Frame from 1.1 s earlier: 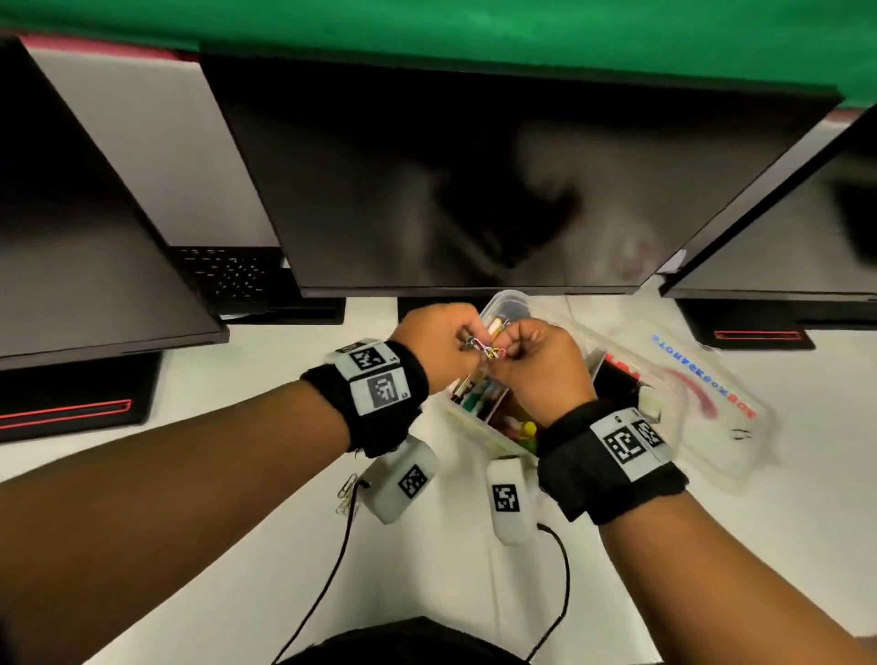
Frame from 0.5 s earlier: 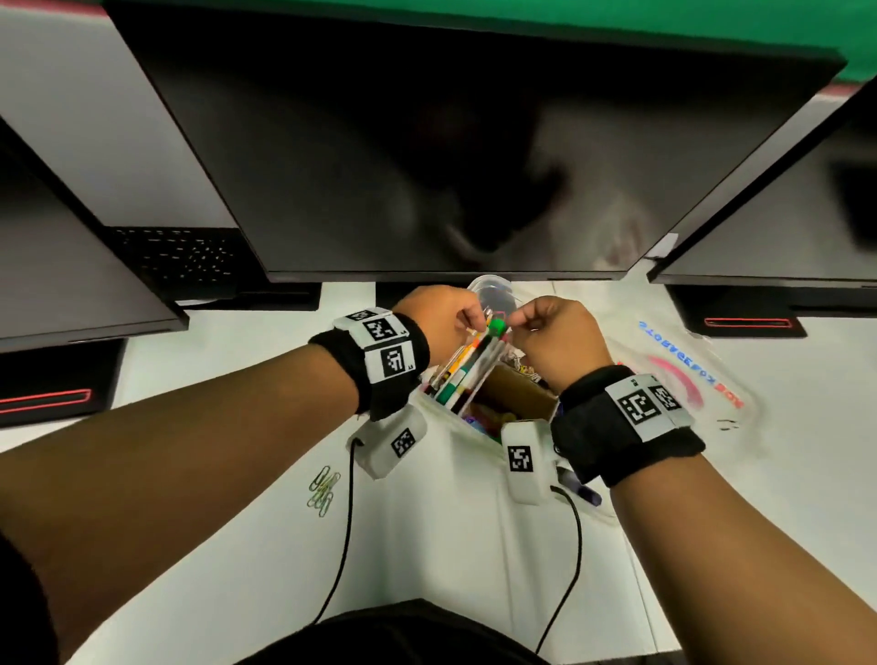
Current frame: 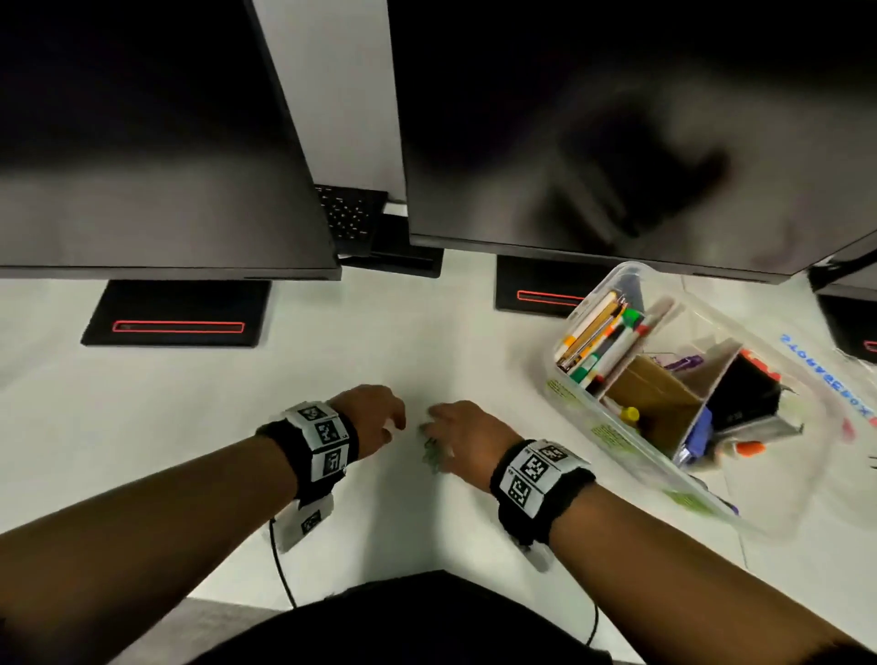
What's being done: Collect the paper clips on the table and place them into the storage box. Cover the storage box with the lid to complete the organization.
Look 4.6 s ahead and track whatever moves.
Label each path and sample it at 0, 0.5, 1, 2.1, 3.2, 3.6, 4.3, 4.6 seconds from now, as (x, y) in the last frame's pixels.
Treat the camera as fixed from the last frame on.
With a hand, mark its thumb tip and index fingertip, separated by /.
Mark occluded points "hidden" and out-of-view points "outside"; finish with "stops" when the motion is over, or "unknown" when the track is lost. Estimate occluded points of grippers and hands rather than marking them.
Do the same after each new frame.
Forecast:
clear plastic storage box: (685, 395) (685, 395) (690, 401) (532, 352) (531, 346) (503, 367) stops
clear lid with pink handle: (829, 411) (829, 411) (829, 411) (829, 411) (829, 411) (829, 408) (759, 371) (710, 366)
bunch of yellow-green paper clips: (433, 452) (433, 464) hidden (514, 492) hidden hidden hidden hidden
left hand: (394, 430)/(404, 418) (390, 447)/(410, 418) (552, 383)/(562, 366) (431, 386)/(435, 372) (464, 384)/(454, 364) (480, 357)/(473, 333) (482, 368)/(487, 341) (456, 387)/(471, 352)
right hand: (443, 454)/(424, 423) (458, 521)/(439, 505) (503, 499)/(496, 504) (525, 502)/(513, 492) (723, 364)/(714, 361) (725, 419)/(756, 406) (751, 396)/(732, 359) (647, 418)/(622, 360)

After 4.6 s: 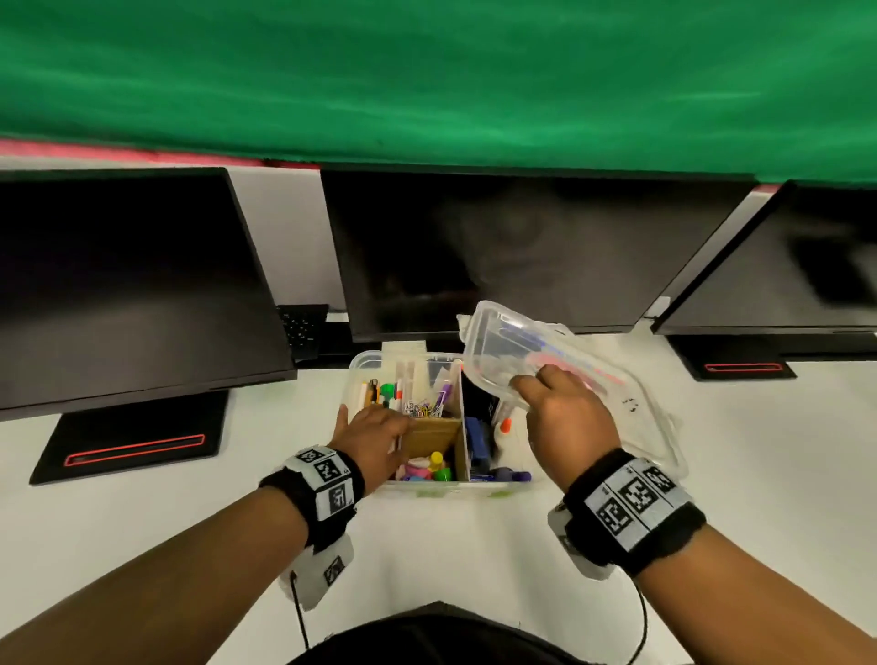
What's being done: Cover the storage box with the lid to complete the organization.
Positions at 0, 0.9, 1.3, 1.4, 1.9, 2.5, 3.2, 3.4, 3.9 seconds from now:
clear lid with pink handle: (573, 388) (450, 389) (439, 423) stops
left hand: (407, 447)/(415, 418) (353, 414)/(339, 387) (344, 403)/(335, 373) (346, 394)/(338, 367) (353, 393)/(344, 363) (378, 406)/(385, 364) (432, 499)/(439, 429) stops
right hand: (547, 436)/(520, 396) (492, 409)/(515, 411) (540, 430)/(552, 418) (535, 430)/(550, 416) (541, 429)/(548, 415) (504, 398)/(517, 373) (447, 407)/(440, 369) (449, 405)/(437, 368) (441, 404)/(437, 338)

